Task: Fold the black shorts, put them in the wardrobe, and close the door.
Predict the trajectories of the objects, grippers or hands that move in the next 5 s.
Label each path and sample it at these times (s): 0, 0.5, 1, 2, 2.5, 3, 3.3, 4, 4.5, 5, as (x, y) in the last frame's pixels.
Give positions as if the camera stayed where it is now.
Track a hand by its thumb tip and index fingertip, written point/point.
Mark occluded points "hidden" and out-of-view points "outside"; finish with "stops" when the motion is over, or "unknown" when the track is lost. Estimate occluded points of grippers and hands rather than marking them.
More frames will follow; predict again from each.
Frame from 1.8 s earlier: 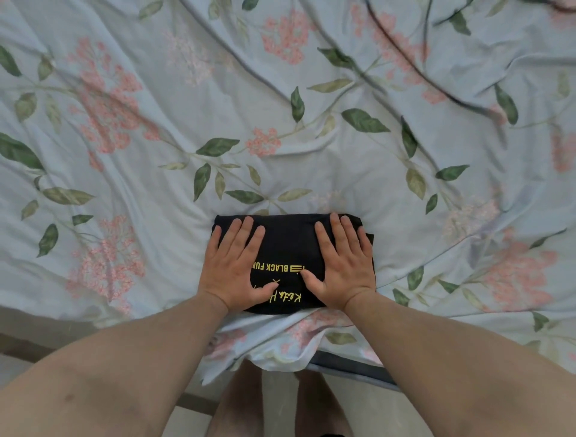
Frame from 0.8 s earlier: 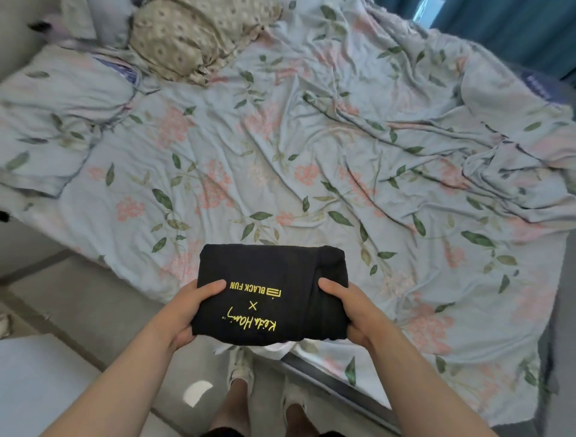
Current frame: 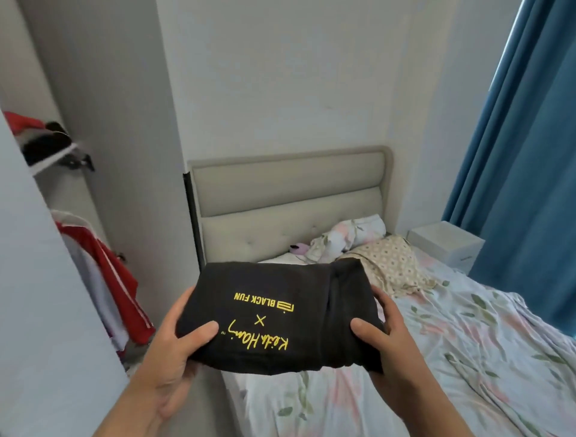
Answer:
black shorts with yellow lettering: (281, 315) (168, 236) (158, 188) (111, 132) (75, 114) (14, 81) outside outside outside outside
left hand: (218, 331)/(209, 288) (112, 257)/(100, 227) (115, 201)/(89, 187) (91, 138)/(49, 130) (67, 131)/(23, 119) (22, 87)/outside outside outside outside outside
right hand: (341, 333)/(362, 284) (233, 234)/(246, 210) (202, 197)/(220, 171) (153, 137)/(163, 118) (122, 109)/(135, 103) (45, 77)/(61, 72) (19, 81)/(25, 76) outside outside outside

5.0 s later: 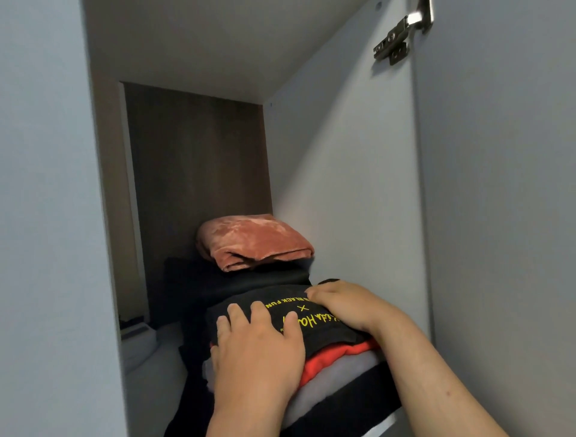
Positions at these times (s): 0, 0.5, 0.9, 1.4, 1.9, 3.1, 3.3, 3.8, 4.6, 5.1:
white wardrobe door with black handle: (504, 216) (504, 216) (504, 216) (504, 216) (504, 216) (504, 216) (504, 216) outside outside outside
left hand: (286, 310)/(255, 300) (297, 335)/(255, 297) outside/(309, 403) unknown
right hand: (307, 294)/(306, 300) (326, 291)/(324, 277) (361, 375)/(357, 327) outside outside outside unknown

